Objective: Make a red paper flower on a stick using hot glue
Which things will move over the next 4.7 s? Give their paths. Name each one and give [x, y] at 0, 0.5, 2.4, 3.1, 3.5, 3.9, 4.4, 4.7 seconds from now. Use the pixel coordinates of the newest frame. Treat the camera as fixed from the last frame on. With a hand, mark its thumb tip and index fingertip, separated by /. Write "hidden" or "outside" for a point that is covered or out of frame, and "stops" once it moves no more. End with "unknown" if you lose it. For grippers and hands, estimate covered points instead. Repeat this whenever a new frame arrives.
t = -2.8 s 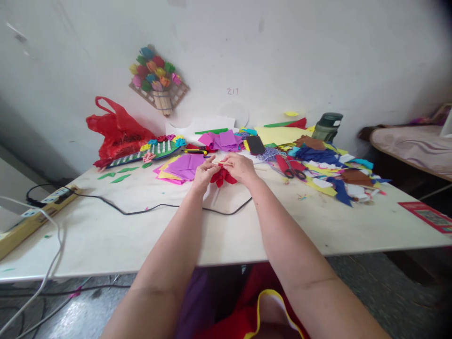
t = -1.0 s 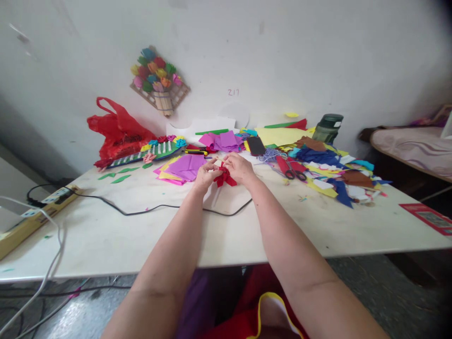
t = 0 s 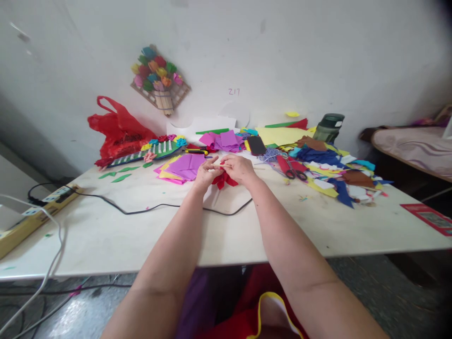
red paper flower: [224, 178] [224, 177] hidden [219, 170] [218, 170] [220, 172] [222, 175] [222, 176]
thin wooden stick: [221, 165] hidden [224, 159] [252, 145] [238, 151] [228, 162] [227, 165] [231, 162]
right hand: [225, 166]/[219, 167] [226, 164]/[222, 165] [230, 158]/[224, 158] [252, 148]/[250, 150] [240, 155]/[239, 159] [229, 163]/[229, 168] [226, 166]/[226, 169] [230, 162]/[230, 166]

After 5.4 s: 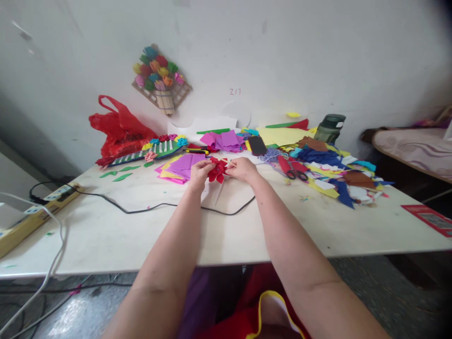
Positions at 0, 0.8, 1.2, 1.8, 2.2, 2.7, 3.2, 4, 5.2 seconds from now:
red paper flower: [218, 170] [217, 168] [216, 167] [219, 171] [221, 174] [221, 175] [221, 174] [221, 174] [224, 179]
thin wooden stick: [227, 164] [223, 162] [232, 164] [239, 152] [226, 165] [222, 165] [226, 166] [234, 150] [227, 165]
left hand: [216, 164]/[212, 164] [215, 161]/[211, 163] [212, 161]/[208, 163] [215, 164]/[212, 165] [218, 167]/[216, 167] [219, 168]/[217, 168] [219, 168]/[217, 168] [215, 169]/[214, 169] [223, 172]/[223, 171]
right hand: [228, 171]/[229, 173] [227, 168]/[228, 172] [234, 164]/[233, 166] [237, 159]/[234, 160] [224, 167]/[223, 167] [224, 169]/[223, 171] [224, 168]/[221, 168] [231, 160]/[229, 161] [228, 167]/[227, 171]

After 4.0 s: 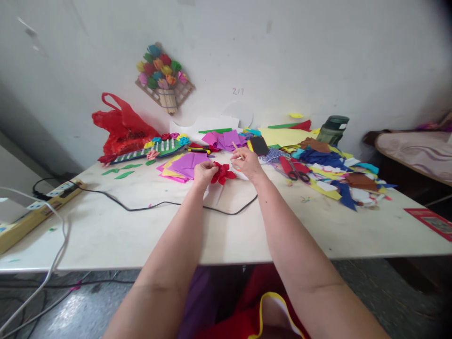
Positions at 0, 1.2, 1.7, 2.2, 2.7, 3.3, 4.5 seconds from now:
thin wooden stick: [237, 150] [229, 165] stops
right hand: [233, 160]/[231, 161] [230, 167]/[229, 171] [228, 166]/[227, 167] unknown

